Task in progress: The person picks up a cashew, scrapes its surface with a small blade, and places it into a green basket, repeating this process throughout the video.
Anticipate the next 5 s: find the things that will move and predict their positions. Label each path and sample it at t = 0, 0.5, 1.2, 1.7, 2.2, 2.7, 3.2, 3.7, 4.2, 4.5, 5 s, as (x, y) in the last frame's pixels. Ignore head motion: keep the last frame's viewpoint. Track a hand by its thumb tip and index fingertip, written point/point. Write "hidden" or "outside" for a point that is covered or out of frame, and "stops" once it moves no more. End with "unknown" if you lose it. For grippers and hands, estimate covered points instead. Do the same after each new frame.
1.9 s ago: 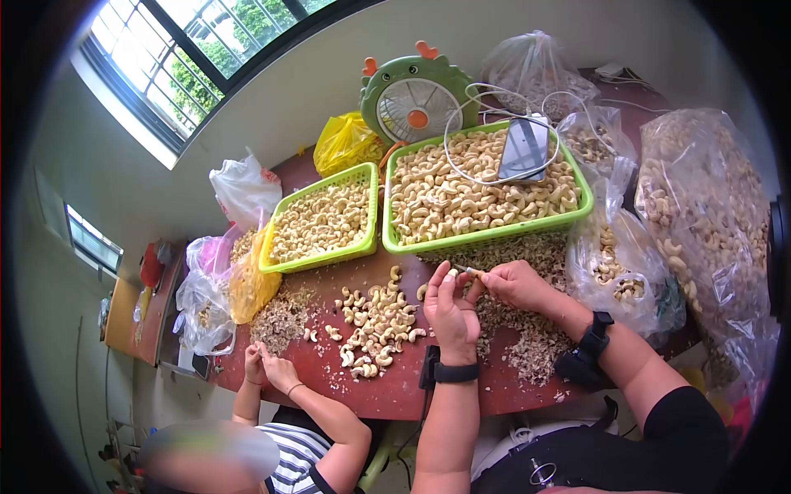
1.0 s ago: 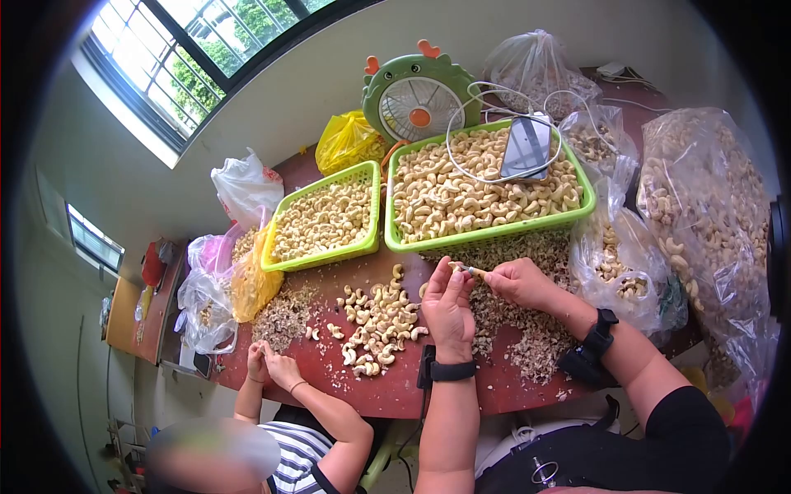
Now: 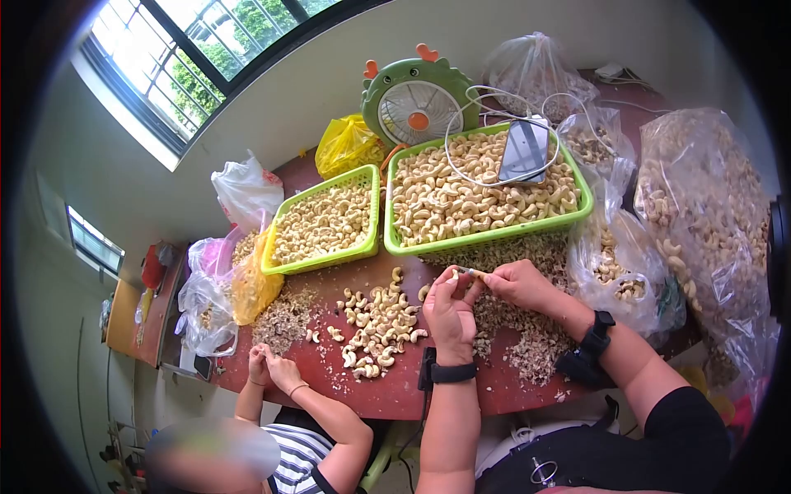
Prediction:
cashew nut: (454, 270) (456, 269) (436, 275) hidden hidden hidden hidden hidden hidden hidden hidden
cashew nut: (423, 291) (423, 291) (423, 291) (423, 291) (427, 288) (437, 279) (453, 277) (448, 283) (432, 276) (451, 275) (456, 275)
left hand: (450, 280)/(452, 268) (453, 277)/(454, 268) (435, 285)/(435, 273) (358, 273)/(352, 267) (427, 288)/(424, 280) (438, 286)/(432, 276) (446, 285)/(445, 275) (442, 288)/(446, 284) (428, 284)/(431, 277) (438, 283)/(448, 277) (447, 283)/(453, 275)

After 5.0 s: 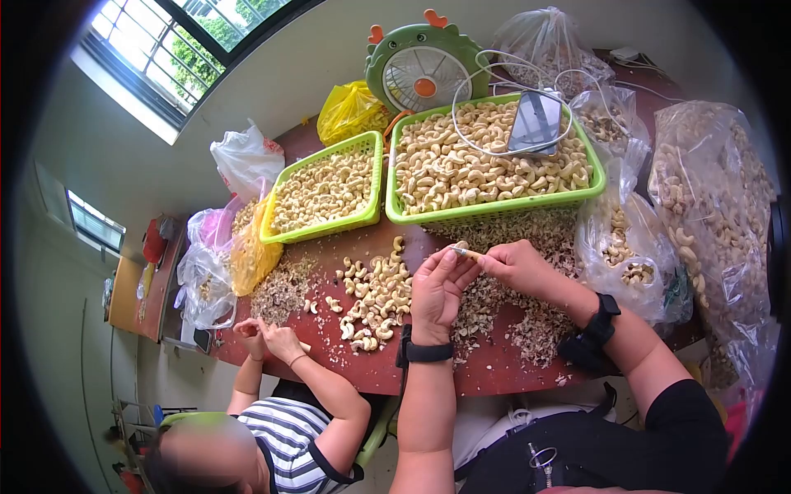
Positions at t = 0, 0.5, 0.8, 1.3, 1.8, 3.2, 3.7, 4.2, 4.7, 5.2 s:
left hand: (450, 255)/(456, 247) (447, 255)/(452, 245) (450, 257)/(454, 249) (450, 253)/(451, 245) (449, 255)/(449, 245) (451, 256)/(453, 246) (453, 257)/(454, 249) (455, 258)/(450, 254) (439, 253)/(442, 249) (353, 204)/(317, 197)

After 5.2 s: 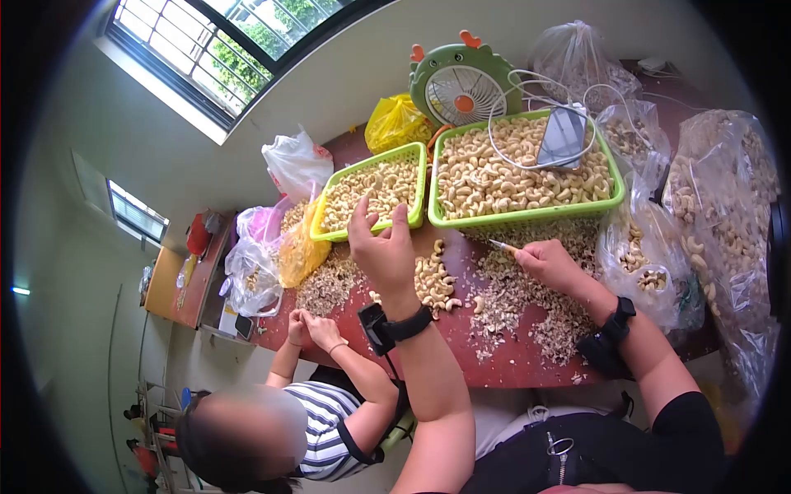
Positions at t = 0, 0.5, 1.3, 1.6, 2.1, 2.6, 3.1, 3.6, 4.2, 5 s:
small knife with wooden handle: (508, 247) (506, 252) (506, 250) (503, 255) (504, 257) (502, 256) (499, 261) (500, 258) (500, 263) (501, 266)
cashew nut: (478, 304) (478, 286) (470, 249) (471, 253) (462, 249) (380, 195) hidden hidden hidden hidden
cashew nut: hidden hidden hidden hidden hidden hidden (451, 294) (469, 250) (482, 256) (485, 261)
left hand: (400, 207)/(370, 200) (482, 286)/(478, 279) (472, 258)/(466, 249) (471, 256)/(461, 247) (458, 258)/(454, 252) (398, 207)/(372, 202) (454, 300)/(453, 292) (469, 250)/(469, 247) (482, 267)/(479, 246) (489, 272)/(485, 255)
right hand: (518, 254)/(529, 270) (515, 259)/(525, 271) (516, 256)/(527, 271) (515, 261)/(528, 275) (512, 262)/(524, 277) (512, 264)/(522, 275) (509, 267)/(522, 278) (511, 264)/(525, 278) (509, 268)/(524, 283) (509, 271)/(522, 281)

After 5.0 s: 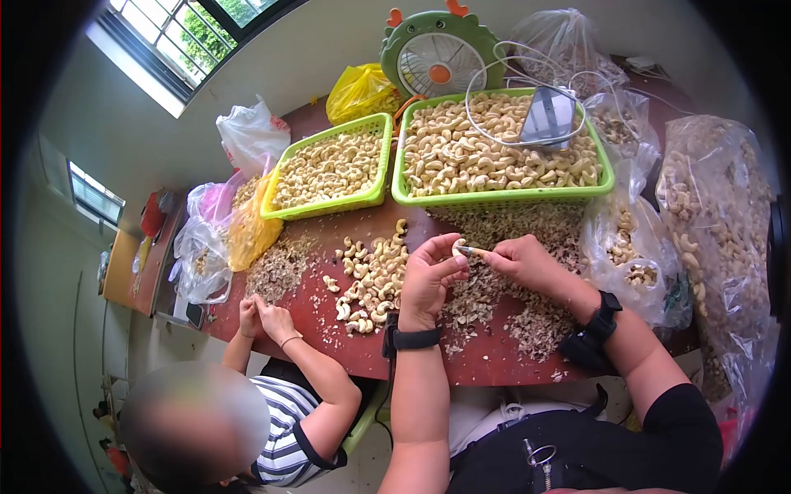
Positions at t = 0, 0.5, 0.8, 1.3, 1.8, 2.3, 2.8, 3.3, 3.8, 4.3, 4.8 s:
small knife with wooden handle: (477, 252) (476, 251) (479, 250) (482, 248) (482, 245) (478, 247) (476, 247) (480, 245) stops
cashew nut: (459, 246) (461, 242) (462, 245) (466, 240) (467, 240) (462, 239) (463, 237) (467, 236) (472, 237) (466, 232) (464, 236)

